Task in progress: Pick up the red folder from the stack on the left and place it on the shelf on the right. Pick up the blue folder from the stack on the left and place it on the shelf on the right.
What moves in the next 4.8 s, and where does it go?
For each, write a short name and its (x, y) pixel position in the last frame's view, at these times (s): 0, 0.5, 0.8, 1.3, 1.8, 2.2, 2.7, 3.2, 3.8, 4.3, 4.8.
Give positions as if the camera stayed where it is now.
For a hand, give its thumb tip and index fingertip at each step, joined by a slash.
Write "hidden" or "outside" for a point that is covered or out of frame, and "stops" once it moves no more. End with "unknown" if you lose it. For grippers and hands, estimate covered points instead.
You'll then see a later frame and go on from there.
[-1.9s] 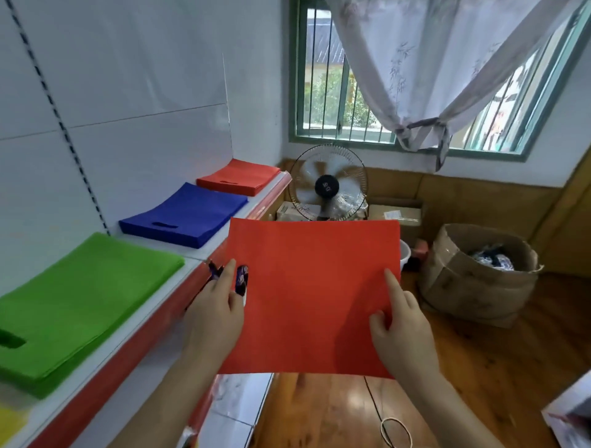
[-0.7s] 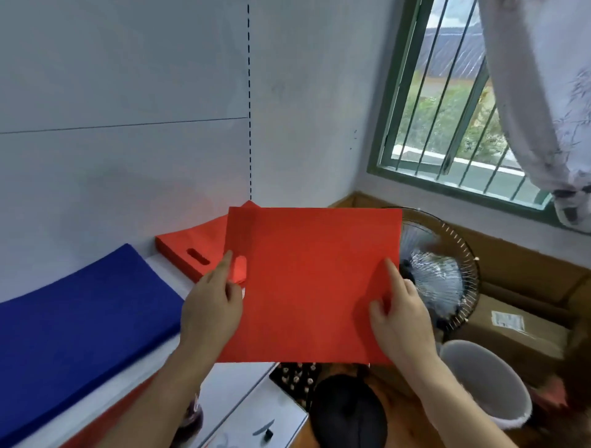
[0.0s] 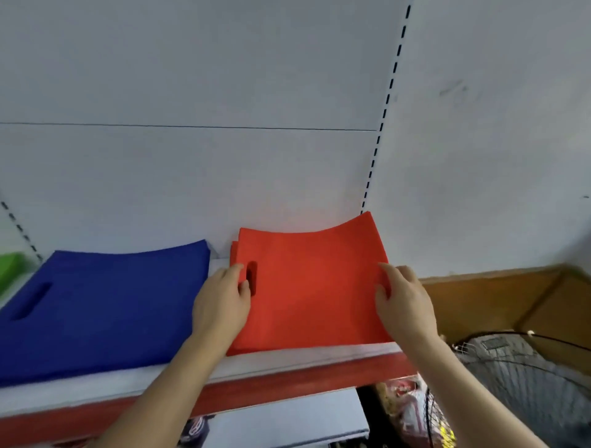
red flat bag with cut-out handle: (311, 286) (302, 289) (303, 289) (296, 281) stops
left hand: (244, 282)/(241, 267) (253, 284)/(239, 283) (254, 284)/(235, 278) (194, 299)/(169, 276) outside outside unknown
right hand: (382, 288)/(383, 265) (349, 289)/(364, 282) (345, 290)/(362, 281) (283, 298)/(301, 272) outside/(8, 338) outside outside unknown

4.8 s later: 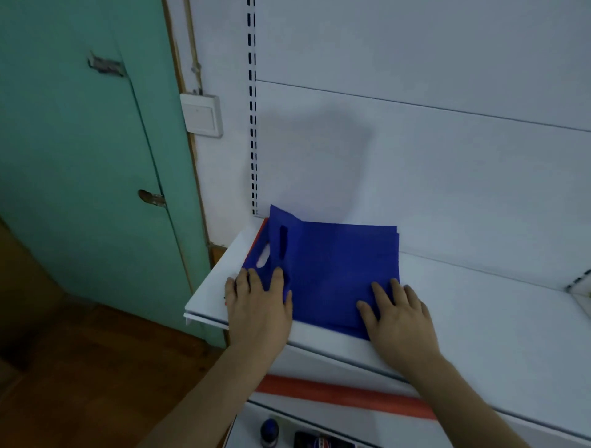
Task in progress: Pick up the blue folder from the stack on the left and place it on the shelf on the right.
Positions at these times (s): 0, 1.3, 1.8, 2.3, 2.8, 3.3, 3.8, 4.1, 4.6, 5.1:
blue flat bag with cut-out handle: (332, 272) (366, 234) (403, 270) outside outside hidden hidden outside outside outside
left hand: (288, 293)/(276, 272) (295, 244)/(295, 235) (316, 230)/(316, 209) (531, 326)/(558, 308) outside outside outside outside outside outside
right hand: (362, 305)/(376, 286) (435, 296)/(439, 285) (511, 337)/(535, 296) outside unknown

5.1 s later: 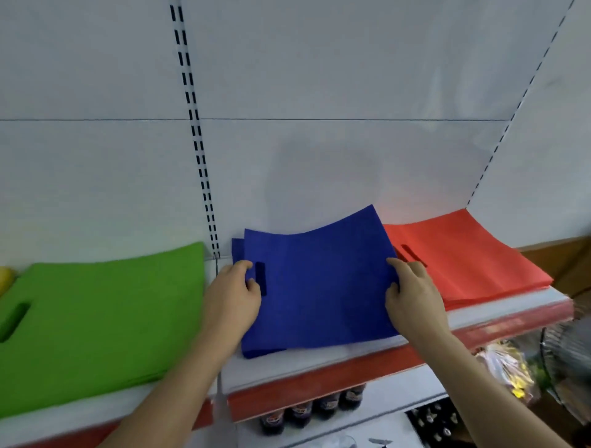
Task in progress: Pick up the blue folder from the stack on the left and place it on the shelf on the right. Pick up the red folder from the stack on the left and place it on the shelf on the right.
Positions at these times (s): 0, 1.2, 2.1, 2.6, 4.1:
blue flat bag with cut-out handle: (319, 285) (288, 270) stops
left hand: (248, 280)/(248, 262) (246, 299)/(220, 286) outside unknown
right hand: (397, 288)/(392, 263) (331, 290)/(334, 267) outside outside outside

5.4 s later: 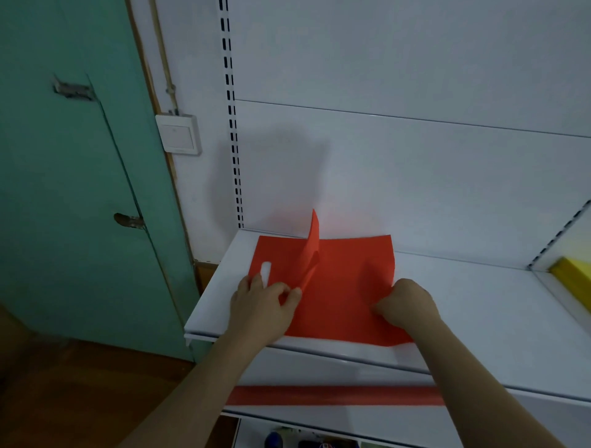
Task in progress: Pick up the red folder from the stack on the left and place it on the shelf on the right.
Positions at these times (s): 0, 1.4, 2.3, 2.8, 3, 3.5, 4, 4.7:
red flat bag with cut-out handle: (328, 285) (373, 250) (568, 372) outside outside outside outside outside
left hand: (296, 294)/(288, 293) (289, 236)/(296, 229) (443, 288)/(465, 262) outside outside outside outside outside
right hand: (385, 310)/(393, 307) (457, 277)/(477, 257) outside unknown

